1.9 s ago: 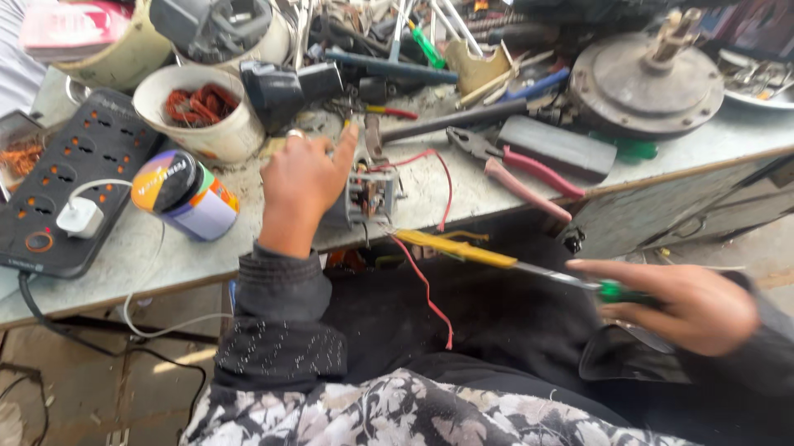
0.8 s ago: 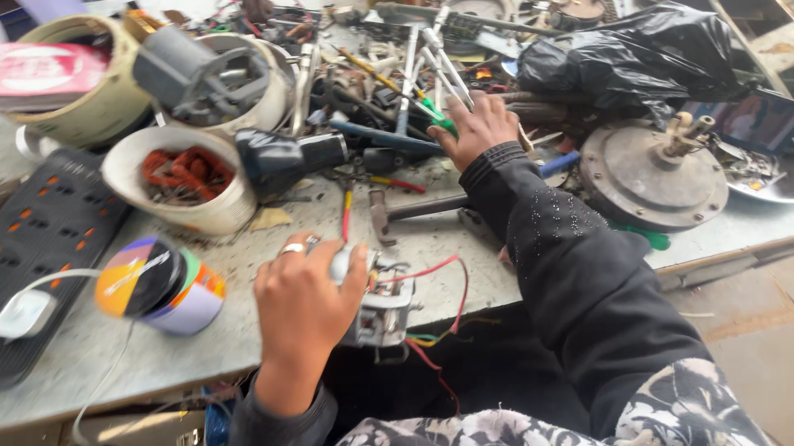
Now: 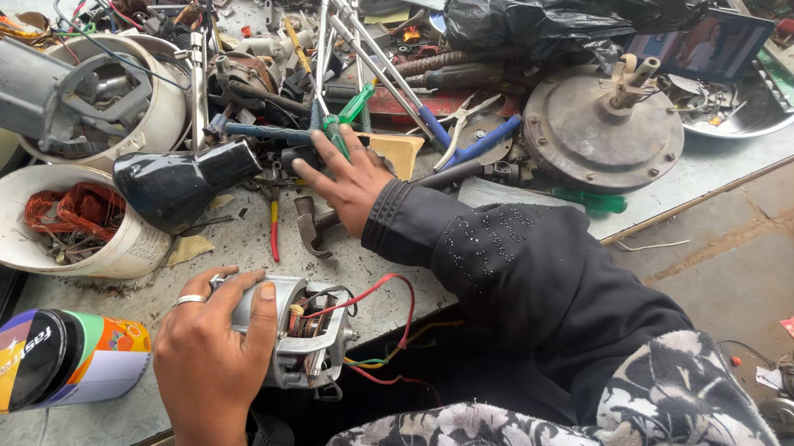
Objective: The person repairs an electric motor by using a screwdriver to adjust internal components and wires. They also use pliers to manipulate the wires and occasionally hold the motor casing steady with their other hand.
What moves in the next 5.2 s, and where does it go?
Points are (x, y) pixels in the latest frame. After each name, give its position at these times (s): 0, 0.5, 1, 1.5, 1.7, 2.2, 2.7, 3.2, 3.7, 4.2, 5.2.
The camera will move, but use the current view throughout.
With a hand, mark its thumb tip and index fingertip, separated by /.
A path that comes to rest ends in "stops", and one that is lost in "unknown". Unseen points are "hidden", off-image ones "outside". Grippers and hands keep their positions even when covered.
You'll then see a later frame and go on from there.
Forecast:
grey electric motor with colored wires: (283, 332) (284, 329) (278, 333) (281, 337) (281, 336) (279, 321) (278, 310) (271, 298) (280, 294) (285, 302) (283, 307)
green-handled screwdriver with bare steel shaft: (568, 195) (568, 195) (568, 195) (568, 195) (568, 195) (632, 230) (627, 281) (405, 378) (395, 367) (394, 365) (390, 356)
left hand: (265, 288)/(254, 275) (260, 289)/(251, 274) (251, 287)/(246, 280) (253, 288)/(243, 281) (254, 286)/(242, 281) (251, 275)/(236, 273) (255, 251)/(235, 257) (265, 223)/(244, 242) (274, 220)/(244, 255) (279, 227)/(243, 263) (281, 231)/(248, 264)
right hand: (337, 199)/(298, 160) (338, 178)/(317, 132) (309, 156)/(318, 107) (584, 198)/(590, 185) (598, 228)/(605, 205) (666, 268)/(670, 234) (631, 323)/(628, 289) (443, 410)/(416, 374) (428, 389)/(402, 363) (426, 385)/(399, 362) (415, 360)/(390, 366)

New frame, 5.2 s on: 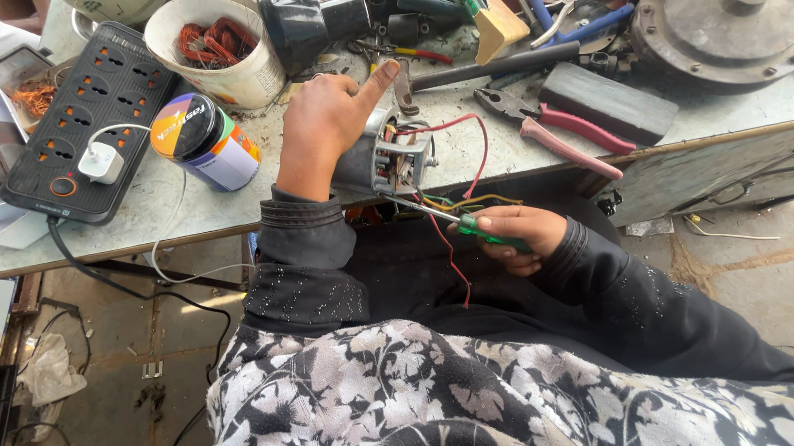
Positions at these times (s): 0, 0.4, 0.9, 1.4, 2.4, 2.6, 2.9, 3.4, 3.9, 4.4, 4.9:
grey electric motor with colored wires: (380, 154) (384, 160) (384, 155) (390, 167) (379, 145) (363, 142) (361, 141) (354, 134) (381, 153) (398, 151) (399, 145)
green-handled screwdriver with bare steel shaft: (460, 222) (457, 226) (454, 221) (434, 224) (608, 208) (641, 210) (681, 220) (782, 246) outside (637, 276) (553, 246)
left hand: (396, 72)/(356, 117) (394, 71)/(359, 117) (398, 67)/(364, 112) (402, 73)/(367, 116) (423, 206)/(442, 122) (416, 169)/(442, 113) (426, 150)/(436, 103) (416, 160)/(417, 159) (407, 142)/(417, 112) (439, 129)/(440, 114) (426, 141)/(454, 79)
right hand: (485, 221)/(459, 231) (477, 248)/(463, 222) (478, 234)/(453, 217) (474, 254)/(445, 216) (562, 222)/(566, 173) (580, 222)/(591, 169) (597, 223)/(617, 168) (654, 233)/(684, 175) (696, 246)/(739, 181) (581, 272)/(577, 218) (523, 257)/(522, 207)

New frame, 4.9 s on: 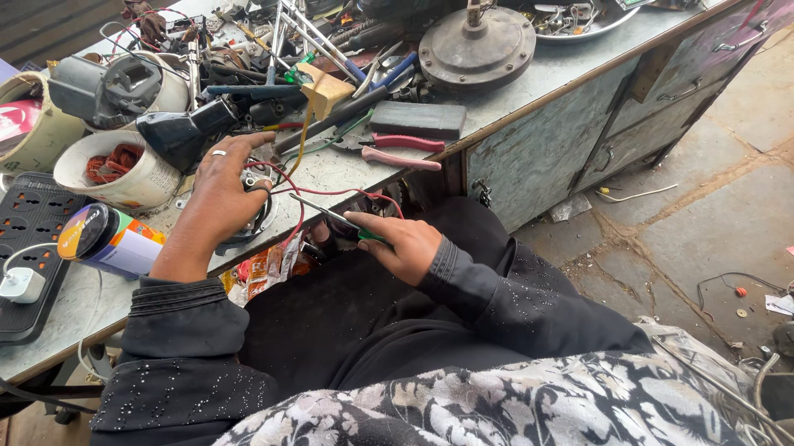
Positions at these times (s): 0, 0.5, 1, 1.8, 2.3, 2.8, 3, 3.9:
grey electric motor with colored wires: (246, 196) (251, 207) stops
green-handled screwdriver with bare steel shaft: (351, 225) (352, 227) (359, 233) (355, 246) (350, 261) (346, 274) stops
left hand: (267, 187)/(270, 139) (283, 207)/(271, 148) (322, 217)/(308, 181) (257, 150)/(246, 174) (254, 142)/(242, 170) stops
right hand: (363, 247)/(347, 210) (362, 249)/(348, 212) (369, 250)/(351, 215) (363, 264)/(350, 236) (359, 278)/(345, 251) (356, 291)/(340, 266) stops

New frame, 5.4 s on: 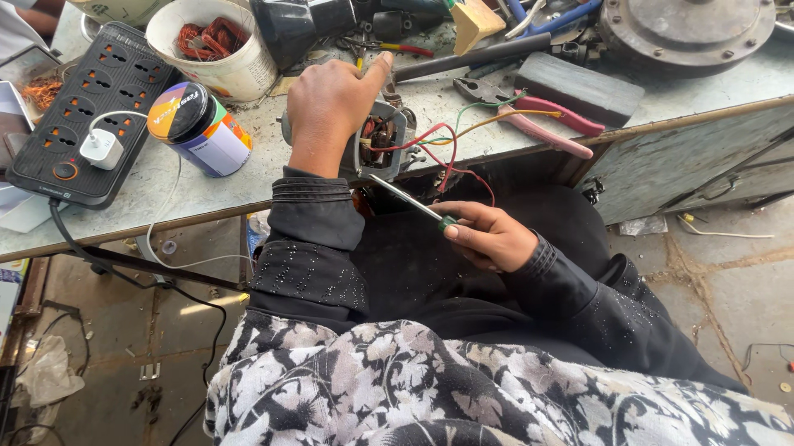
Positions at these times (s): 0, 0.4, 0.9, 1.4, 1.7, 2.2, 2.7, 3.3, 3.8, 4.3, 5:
grey electric motor with colored wires: (362, 139) (368, 140) (358, 139) (358, 148) (372, 156) (364, 151) (365, 151) (371, 144) (366, 134) (366, 116) (370, 132)
green-handled screwdriver with bare steel shaft: (440, 219) (438, 216) (444, 206) (443, 215) (447, 223) (448, 225) (447, 221) (443, 231) (457, 222) (507, 255) (504, 292)
left hand: (388, 59)/(361, 99) (394, 60)/(366, 98) (342, 88)/(339, 68) (337, 120)/(336, 97) (334, 109)/(347, 98) (320, 107)/(333, 98) (318, 104)/(333, 96) (324, 101)/(337, 91) (323, 107)/(326, 91) (331, 83)/(330, 70) (390, 67)/(367, 81)
right hand: (451, 231)/(429, 210) (448, 227)/(427, 208) (465, 211)/(437, 205) (461, 215)/(434, 210) (455, 222)/(430, 219) (458, 242)/(444, 225) (459, 248)/(445, 214) (458, 226)/(435, 243) (459, 245)/(452, 219) (507, 278)/(500, 251) (506, 306)/(504, 285)

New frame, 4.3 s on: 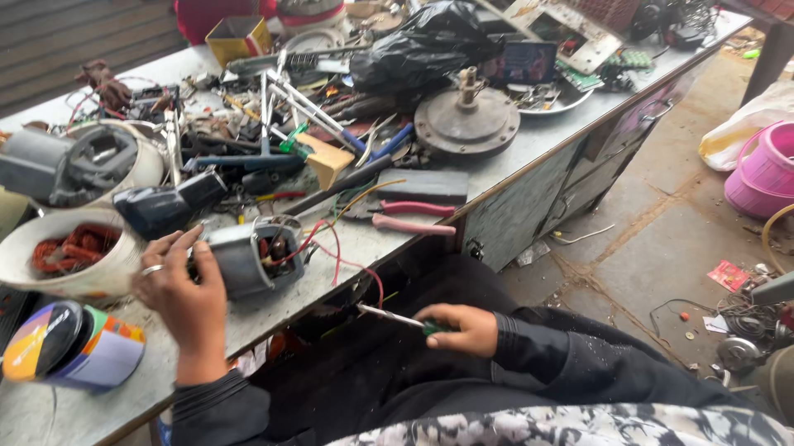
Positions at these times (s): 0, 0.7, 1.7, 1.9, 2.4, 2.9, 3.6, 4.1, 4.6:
green-handled screwdriver with bare steel shaft: (422, 325) (438, 358) (445, 349) (447, 346) (448, 339) stops
left hand: (204, 243)/(200, 233) (256, 212)/(240, 228) (264, 220)/(247, 237) (261, 224)/(250, 234) (264, 229)/(254, 232) (252, 239)/(245, 233) (243, 244)/(235, 230) stops
right hand: (430, 345)/(415, 323) (444, 370)/(436, 351) (451, 363)/(445, 341) (454, 356)/(445, 338) (454, 349)/(445, 333) stops

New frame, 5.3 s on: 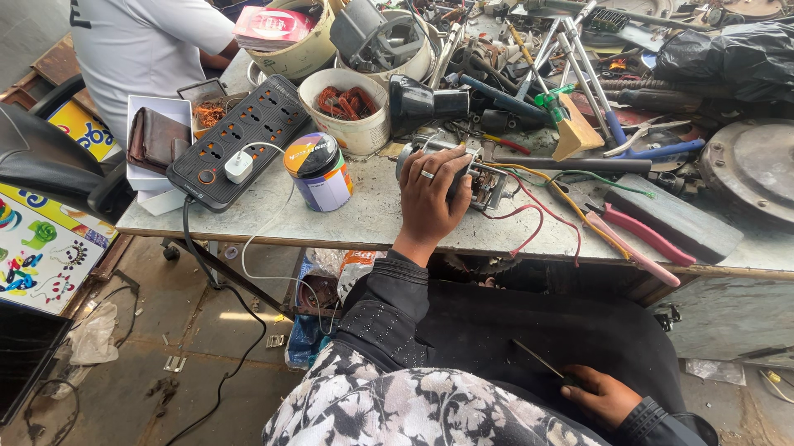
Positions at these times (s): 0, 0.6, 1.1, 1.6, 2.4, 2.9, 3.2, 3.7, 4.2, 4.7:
right hand: (564, 389)/(564, 371) (563, 389)/(563, 370) (554, 385)/(556, 363) (545, 397)/(551, 374) (564, 390)/(566, 371) stops

